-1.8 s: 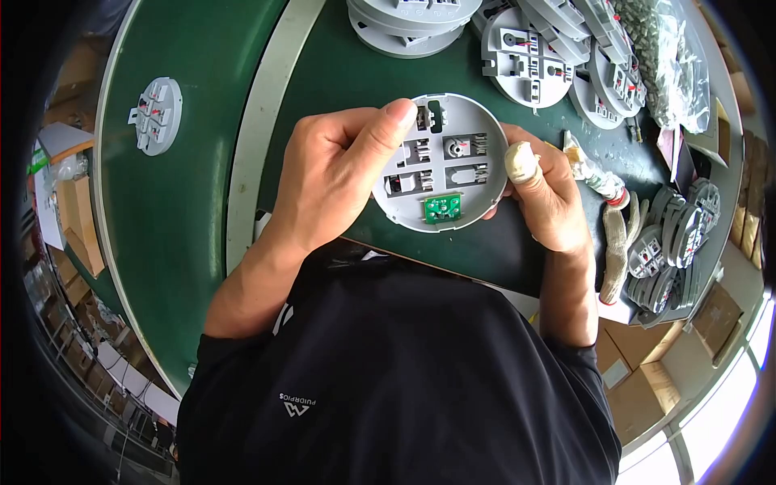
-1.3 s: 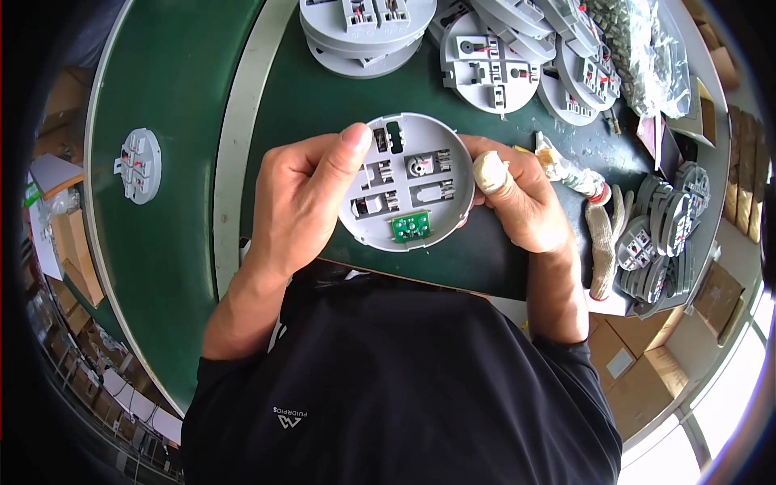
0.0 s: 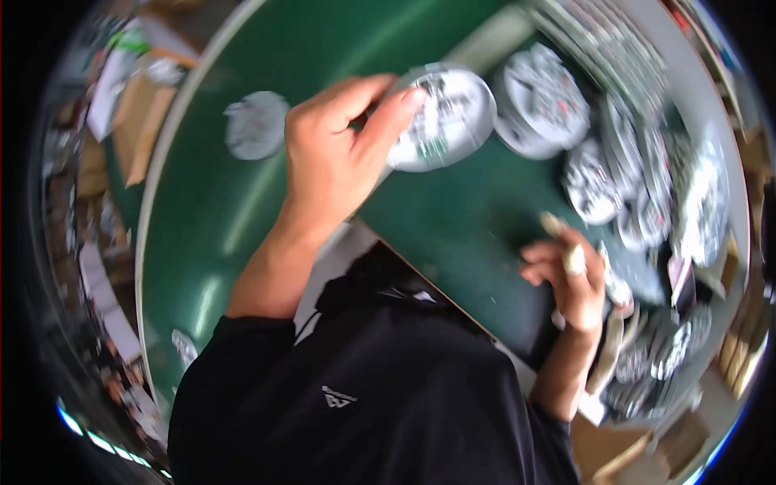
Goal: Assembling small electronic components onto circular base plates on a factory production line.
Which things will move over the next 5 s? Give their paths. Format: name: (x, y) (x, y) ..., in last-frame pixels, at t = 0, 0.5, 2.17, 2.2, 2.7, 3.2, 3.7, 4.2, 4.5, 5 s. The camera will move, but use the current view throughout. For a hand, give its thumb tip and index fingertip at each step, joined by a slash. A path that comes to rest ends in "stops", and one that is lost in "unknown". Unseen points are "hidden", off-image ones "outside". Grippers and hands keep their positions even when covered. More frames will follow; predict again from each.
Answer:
round grey base plate: (439, 118) (277, 114) stops
round grey base plate: (256, 125) (256, 148) (514, 219) (514, 219) (517, 218) (520, 229) (521, 231) (514, 200) (523, 215) (526, 208)
small wired component: hidden hidden hidden hidden hidden hidden hidden (553, 257) (547, 249) (493, 218)
left hand: (426, 93)/(400, 106) (232, 130)/(233, 126) (493, 316)/(495, 316) (493, 316)/(494, 317) (480, 261)/(508, 188) (491, 272)/(511, 200) (506, 275)/(521, 203) (481, 241)/(506, 151) (477, 242)/(515, 162) (486, 244)/(516, 166)
right hand: (576, 251)/(545, 220) (571, 251)/(550, 218) (495, 333)/(510, 316) (495, 334)/(509, 318) (518, 259)/(521, 247) (633, 64)/(640, 47) (655, 139)/(661, 109) (552, 274)/(575, 247) (547, 263)/(562, 242) (507, 240)/(506, 220)

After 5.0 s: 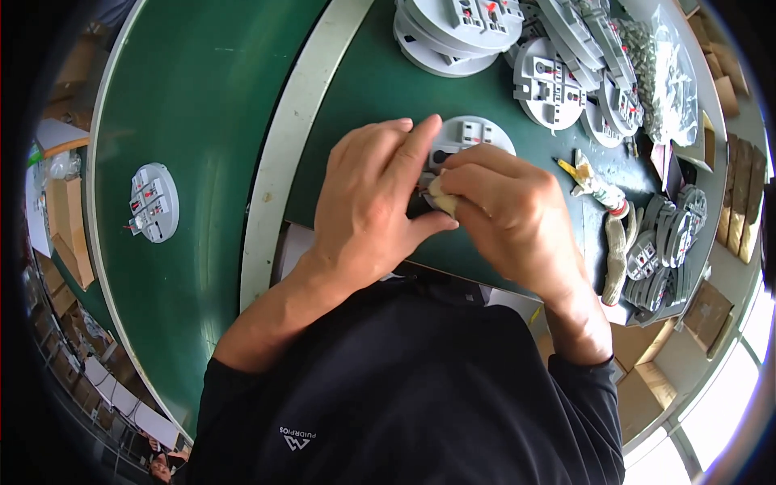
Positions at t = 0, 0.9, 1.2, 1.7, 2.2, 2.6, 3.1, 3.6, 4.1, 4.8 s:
round grey base plate: (467, 164) (466, 159) (460, 152) (475, 139) (480, 138) (483, 136) (481, 124) (511, 144) (517, 140) (521, 129)
glue tube with yellow nozzle: (598, 187) (554, 212) (475, 196) (609, 203) (560, 166) (581, 137) (604, 117) stops
small wired component: (430, 190) (441, 174) hidden hidden hidden hidden hidden hidden hidden hidden
left hand: (435, 215)/(436, 120) (433, 210)/(439, 112) (430, 201)/(430, 104) (473, 194)/(489, 129) (469, 190)/(493, 132) (489, 163)/(494, 144) (484, 138)/(485, 130) (497, 157)/(487, 123) (503, 91)/(480, 118) (507, 78)/(485, 104)
right hand: (456, 211)/(447, 192) (475, 230)/(528, 161) (436, 189)/(449, 150) (539, 198)/(585, 160) (487, 183)/(522, 136) (576, 176)/(606, 139) (466, 179)/(520, 97) (514, 213)/(546, 116) (678, 95)/(673, 80) (705, 92)/(706, 87)

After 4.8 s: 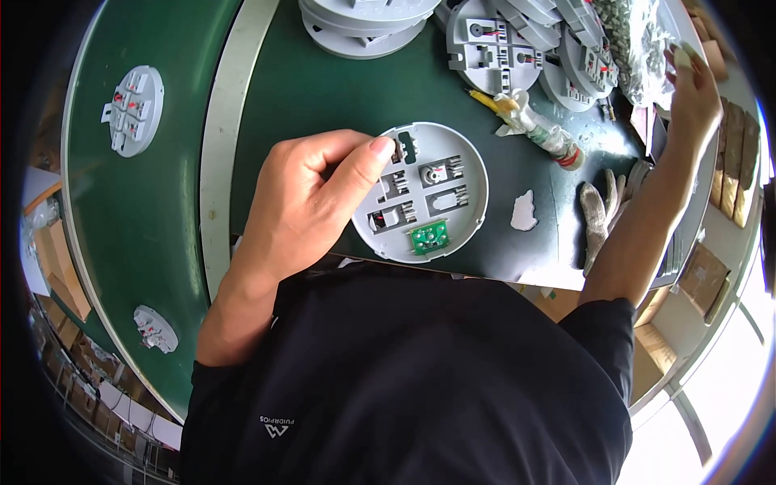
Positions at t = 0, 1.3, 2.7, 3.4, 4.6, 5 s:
round grey base plate: (420, 192) outside (178, 1) stops
round grey base plate: (135, 110) (135, 110) (410, 109) (417, 89) (417, 76) (438, 70)
small wired component: hidden hidden hidden hidden (501, 125) (391, 106)
left hand: (388, 143)/(378, 166) outside (362, 98)/(366, 78) (418, 161)/(394, 70) (401, 134)/(405, 16) (410, 122)/(423, 11)
right hand: (679, 52)/(679, 42) (552, 120)/(556, 110) (430, 148)/(432, 132) unknown

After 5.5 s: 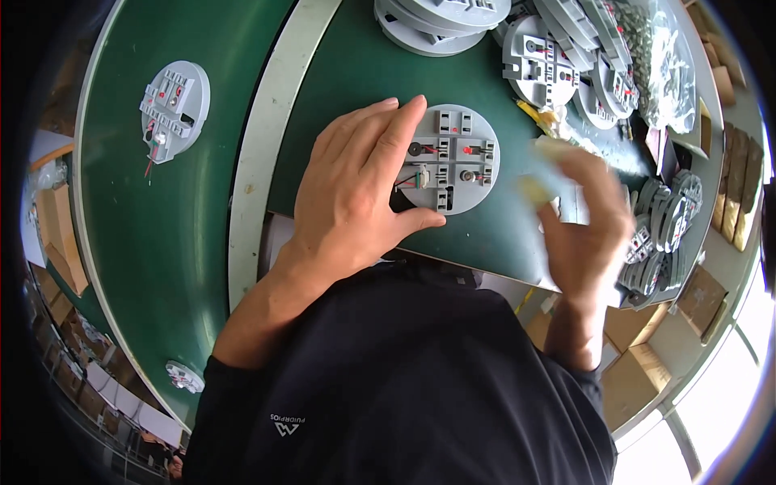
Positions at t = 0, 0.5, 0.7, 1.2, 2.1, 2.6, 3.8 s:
round grey base plate: (446, 159) (452, 147) (442, 140) (439, 131) (463, 121) (472, 113) (483, 125)
glue tube with yellow nozzle: (558, 129) (572, 175) (592, 203) (453, 206) (610, 179) (596, 125) (596, 125)
left hand: (425, 209)/(427, 97) (425, 208)/(435, 93) (418, 202)/(426, 87) (416, 176)/(425, 83) (437, 175)/(465, 82) (477, 147)/(483, 137) (484, 128)/(485, 121)
right hand: (528, 187)/(543, 145) (582, 201)/(595, 171) (559, 224)/(569, 195) (418, 186)/(421, 131) (569, 178)/(590, 154) (451, 179)/(498, 99) (454, 151)/(503, 70)

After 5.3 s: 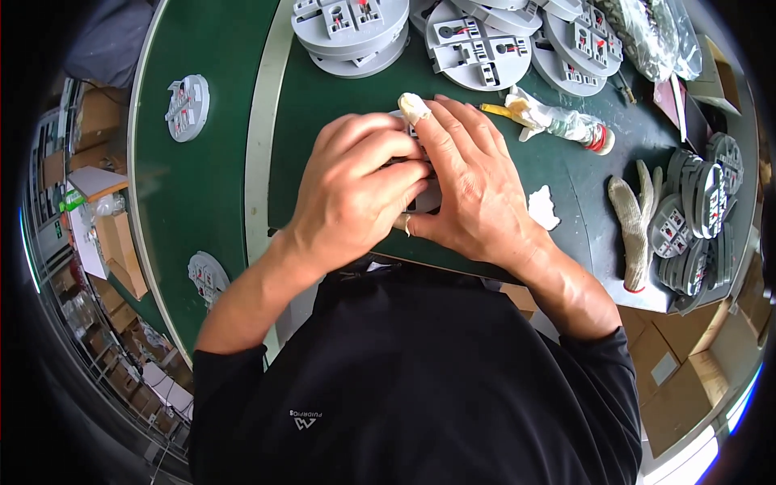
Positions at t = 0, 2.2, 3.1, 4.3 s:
round grey base plate: (418, 170) (313, 194) (347, 178) (355, 167)
left hand: (416, 184)/(421, 173) (367, 144)/(376, 132) (359, 134)/(392, 140) (420, 182)/(409, 168)
right hand: (415, 208)/(410, 103) (448, 177)/(438, 113) (479, 156)/(447, 131) (421, 197)/(412, 97)

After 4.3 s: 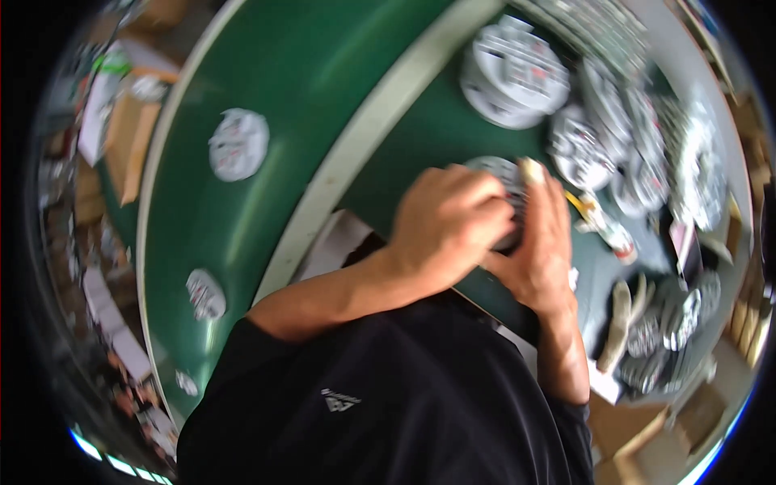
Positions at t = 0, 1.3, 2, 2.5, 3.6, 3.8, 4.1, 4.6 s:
round grey base plate: (497, 200) (362, 73) (290, 51) stops
round grey base plate: (239, 144) (239, 144) (227, 190) (270, 170) (497, 215) (493, 220) (501, 219) (499, 213)
left hand: (498, 231)/(499, 216) (367, 106)/(359, 86) (228, 154)/(226, 138) (237, 151)/(240, 143) (471, 254)/(488, 186) (470, 258)/(482, 194) (481, 256)/(489, 190) (478, 254)/(491, 187)
right hand: (480, 242)/(524, 164) (714, 188)/(717, 170) (705, 171)/(708, 160) (622, 246)/(623, 231) (507, 250)/(513, 230) (589, 130)/(595, 98) (560, 13)/outside (587, 52)/(603, 14)

